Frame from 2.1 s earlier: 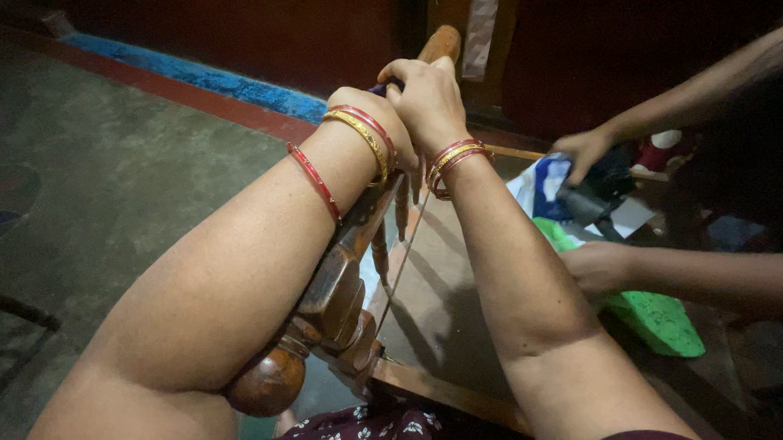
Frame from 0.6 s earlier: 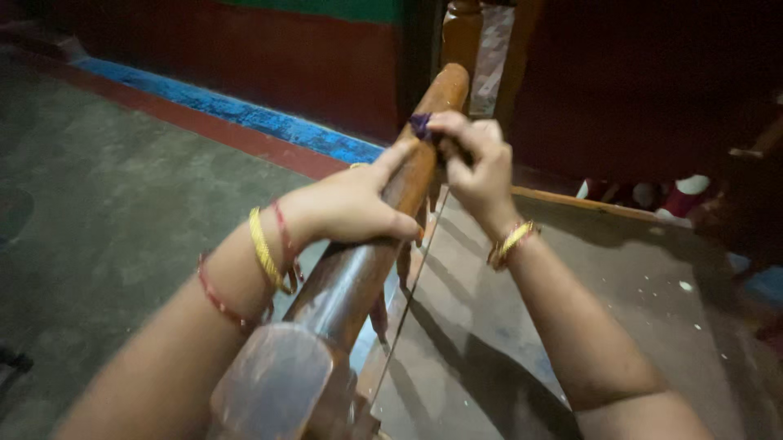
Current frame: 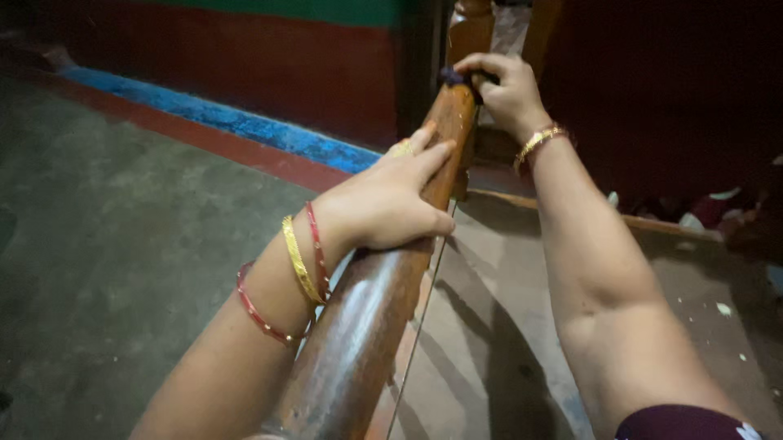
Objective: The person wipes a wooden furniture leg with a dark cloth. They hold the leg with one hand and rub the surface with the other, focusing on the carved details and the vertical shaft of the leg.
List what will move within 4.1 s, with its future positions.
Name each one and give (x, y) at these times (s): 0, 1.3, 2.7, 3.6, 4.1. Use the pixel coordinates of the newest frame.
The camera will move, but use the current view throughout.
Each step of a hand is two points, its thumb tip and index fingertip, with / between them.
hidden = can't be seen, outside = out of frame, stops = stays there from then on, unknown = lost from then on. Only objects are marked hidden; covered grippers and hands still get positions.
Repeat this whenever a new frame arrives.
dark purple cloth: (456, 78) (509, 162) (470, 173) (464, 192) (461, 203)
left hand: (451, 229)/(444, 140) (472, 206)/(490, 164) (458, 32)/(447, 39) (470, 39)/(459, 38) (475, 44)/(463, 44)
right hand: (477, 80)/(461, 70) (525, 161)/(522, 137) (468, 202)/(476, 181) (471, 115)/(460, 102) (468, 225)/(468, 200)

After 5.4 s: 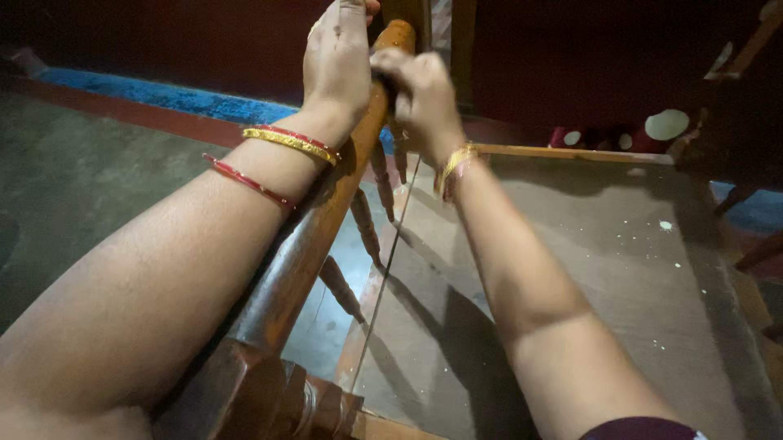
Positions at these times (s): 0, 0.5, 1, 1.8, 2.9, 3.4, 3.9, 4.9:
dark purple cloth: (384, 81) (313, 259) (345, 203) (388, 126) (351, 159) (373, 93) (386, 51) (389, 222)
right hand: (407, 89)/(375, 62) (348, 250)/(295, 252) (383, 150)/(368, 147) (415, 156)/(384, 120) (365, 165)/(340, 151) (376, 125)/(358, 120) (404, 59)/(384, 50) (386, 214)/(387, 205)

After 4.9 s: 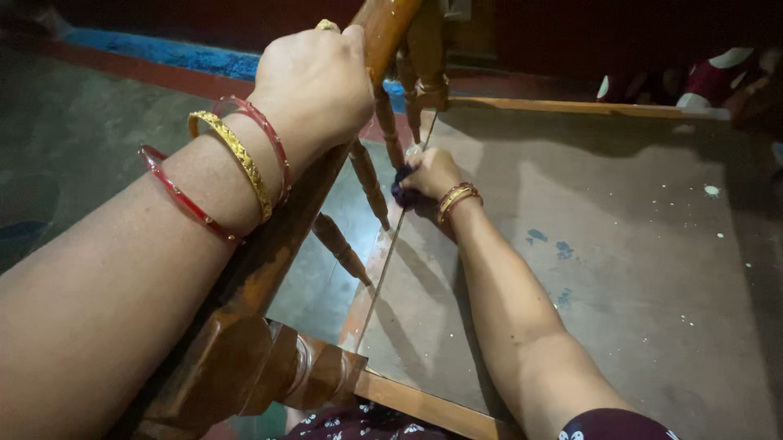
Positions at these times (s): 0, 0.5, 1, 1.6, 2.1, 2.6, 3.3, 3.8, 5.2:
dark purple cloth: (404, 187) (398, 109) (407, 182) (405, 119) (412, 168) (404, 154) (410, 156) (410, 147) (418, 52)
left hand: (354, 70)/(346, 57) (373, 82)/(354, 57) (369, 77)/(354, 58) (379, 88)/(364, 63) (386, 89)/(367, 55) (382, 95)/(364, 74) (389, 98)/(373, 92) (389, 96)/(368, 88) (387, 131)/(368, 56)
right hand: (400, 178)/(402, 168) (386, 114)/(400, 82) (407, 178)/(411, 166) (396, 137)/(407, 103) (406, 172)/(413, 157) (400, 157)/(407, 141) (406, 156)/(413, 138) (408, 148)/(409, 135) (414, 56)/(425, 42)

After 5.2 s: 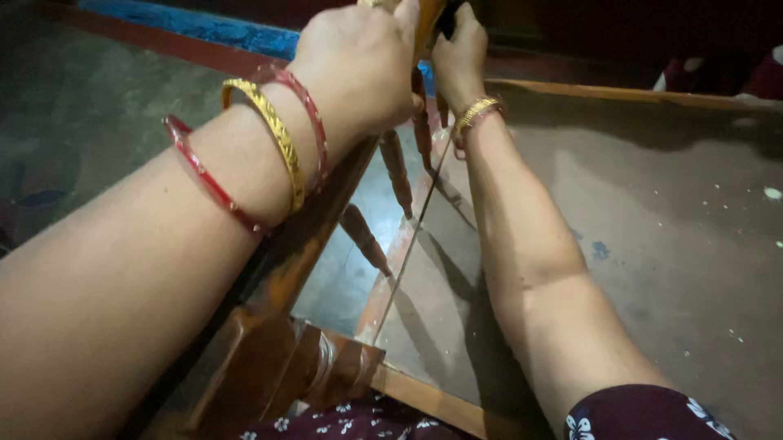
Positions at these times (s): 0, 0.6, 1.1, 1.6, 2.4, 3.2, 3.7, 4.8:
dark purple cloth: (447, 21) (451, 24) (446, 69) (434, 68) (525, 71) (422, 33) (413, 49) hidden
left hand: (413, 106)/(396, 19) (409, 107)/(394, 9) (407, 108)/(390, 8) (401, 107)/(391, 16) (411, 94)/(405, 7) (371, 83)/(356, 41) (380, 93)/(362, 49) (362, 155)/(332, 113)
right hand: (442, 25)/(454, 10) (432, 43)/(449, 32) (423, 82)/(444, 88) (423, 66)/(440, 62) (524, 62)/(526, 59) (421, 56)/(427, 11) (415, 59)/(418, 20) unknown

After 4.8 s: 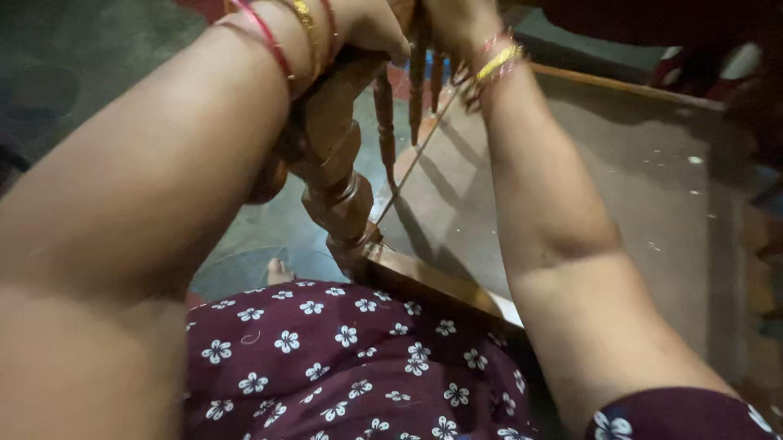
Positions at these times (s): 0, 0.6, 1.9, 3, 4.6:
dark purple cloth: hidden outside hidden (359, 41) hidden
left hand: (404, 61)/(382, 28) (414, 63)/(404, 53) (353, 38)/(401, 36) (245, 6)/outside (320, 24)/(391, 100)

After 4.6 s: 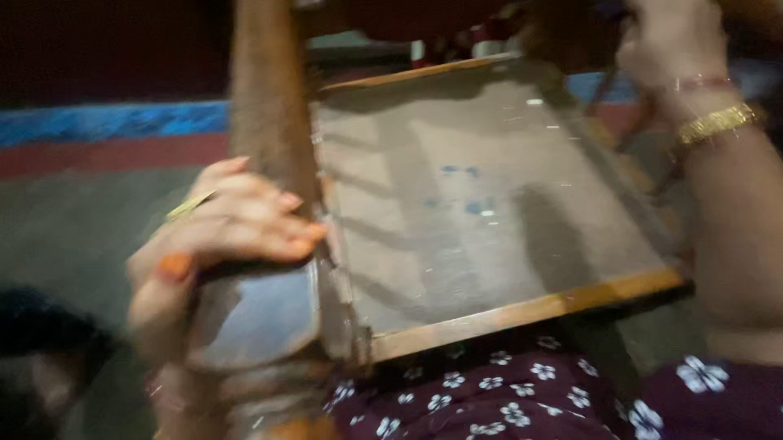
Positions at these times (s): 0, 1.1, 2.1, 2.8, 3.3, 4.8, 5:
dark purple cloth: hidden (180, 334) (134, 180) (144, 345) outside (113, 219) (88, 271)
left hand: (173, 255)/(292, 251) (36, 369)/(92, 290) (158, 353)/outside (24, 425)/(21, 296) outside (94, 366)/outside (89, 382)/outside
right hand: (623, 19)/(596, 3) (304, 361)/(254, 366) (198, 191)/(162, 185) (200, 430)/(169, 361) outside/(94, 387) (199, 258)/(152, 240) (153, 313)/(131, 306)

